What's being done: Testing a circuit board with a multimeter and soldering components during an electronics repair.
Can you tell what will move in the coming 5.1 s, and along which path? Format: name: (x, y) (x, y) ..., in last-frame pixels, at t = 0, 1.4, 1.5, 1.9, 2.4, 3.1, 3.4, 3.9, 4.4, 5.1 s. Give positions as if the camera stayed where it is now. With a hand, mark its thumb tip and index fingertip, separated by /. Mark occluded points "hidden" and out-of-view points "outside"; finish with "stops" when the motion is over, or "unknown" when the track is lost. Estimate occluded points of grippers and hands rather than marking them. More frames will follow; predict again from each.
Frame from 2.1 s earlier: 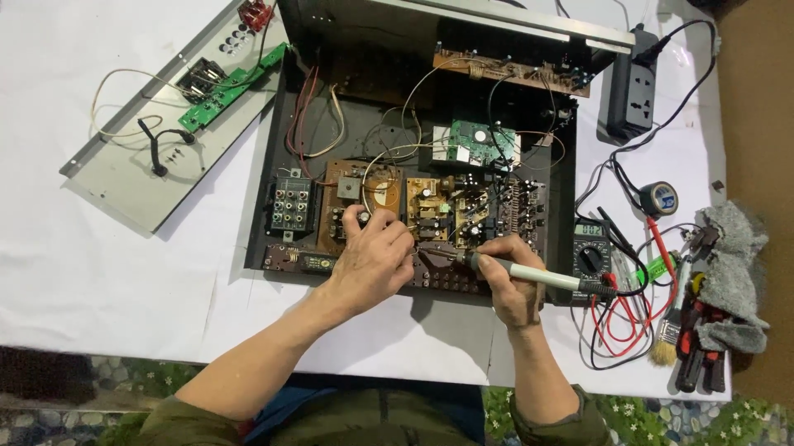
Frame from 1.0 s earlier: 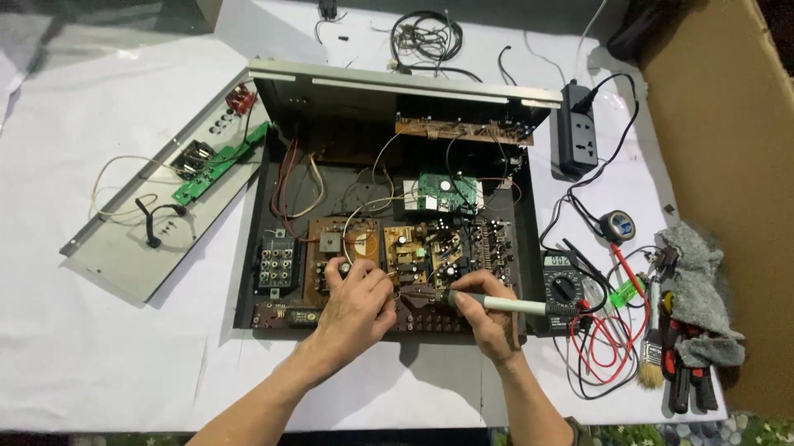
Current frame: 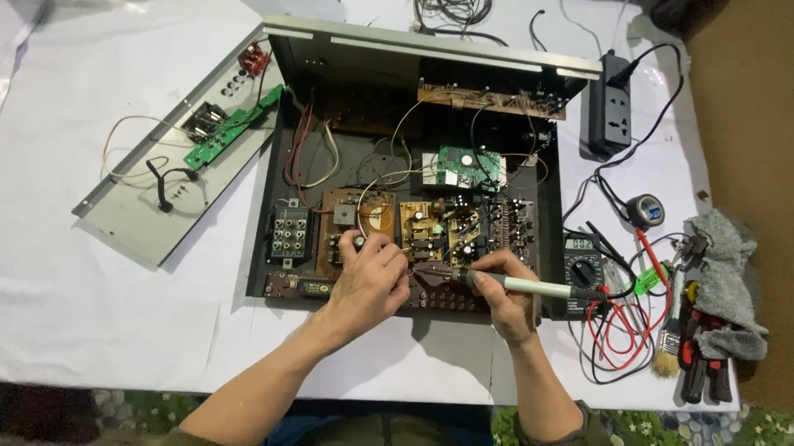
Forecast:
white-handled soldering iron: (506, 282) (505, 284) (505, 283) (506, 284) (506, 283) (497, 288) (496, 289) (498, 291) (498, 293) (489, 302)
right hand: (472, 269)/(469, 267) (473, 270)/(470, 268) (473, 270)/(472, 269) (474, 271)/(471, 269) (476, 270)/(473, 267) (465, 274)/(464, 270) (466, 274)/(464, 270) (470, 275)/(466, 269) (469, 275)/(467, 271) (456, 284)/(459, 282)

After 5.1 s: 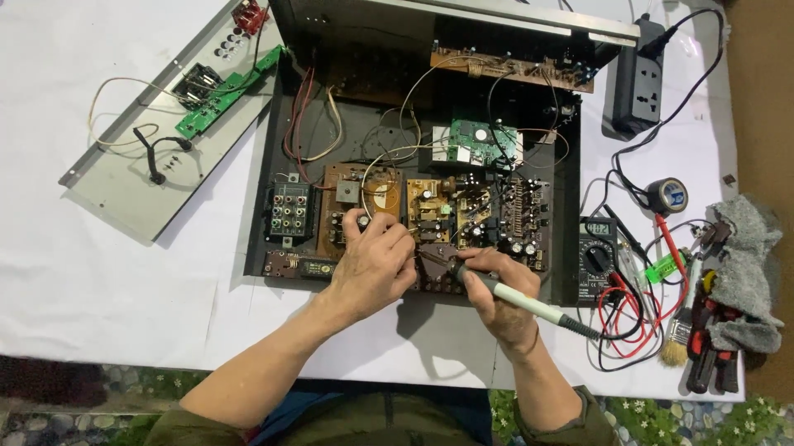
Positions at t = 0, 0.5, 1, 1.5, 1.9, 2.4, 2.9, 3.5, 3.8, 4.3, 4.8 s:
white-handled soldering iron: (498, 289) (512, 283) (514, 282) (515, 281) (514, 279) (514, 280) (498, 288) (506, 281) (504, 280) (502, 279) (510, 278)
right hand: (464, 269)/(467, 266) (483, 263)/(479, 260) (485, 261)/(479, 262) (484, 263)/(478, 264) (484, 261)/(479, 264) (485, 259)/(478, 261) (469, 267)/(467, 264) (480, 260)/(470, 254) (475, 258)/(466, 252) (474, 258)/(466, 255) (482, 257)/(469, 258)

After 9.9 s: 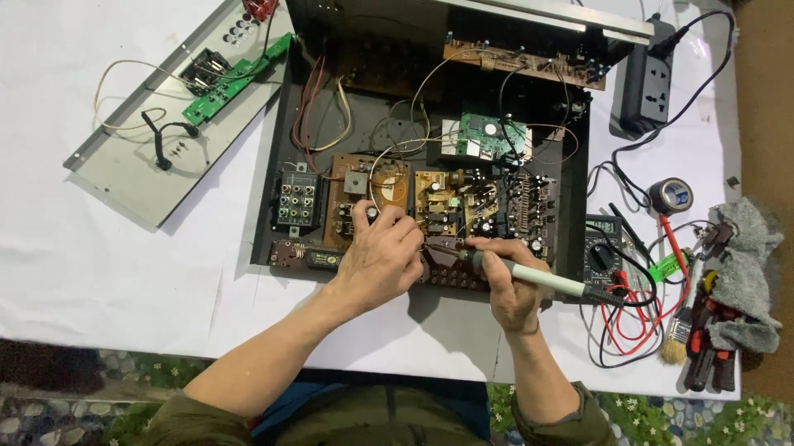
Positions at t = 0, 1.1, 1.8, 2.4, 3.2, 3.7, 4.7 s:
white-handled soldering iron: (516, 270) (509, 227) (509, 223) (509, 219) (513, 218) (510, 217) (519, 246)
right hand: (485, 247)/(475, 246) (456, 227)/(457, 224) (459, 222)/(459, 221) (461, 219)/(463, 221) (466, 218)/(466, 218) (463, 217)/(465, 218) (472, 241)/(473, 234)

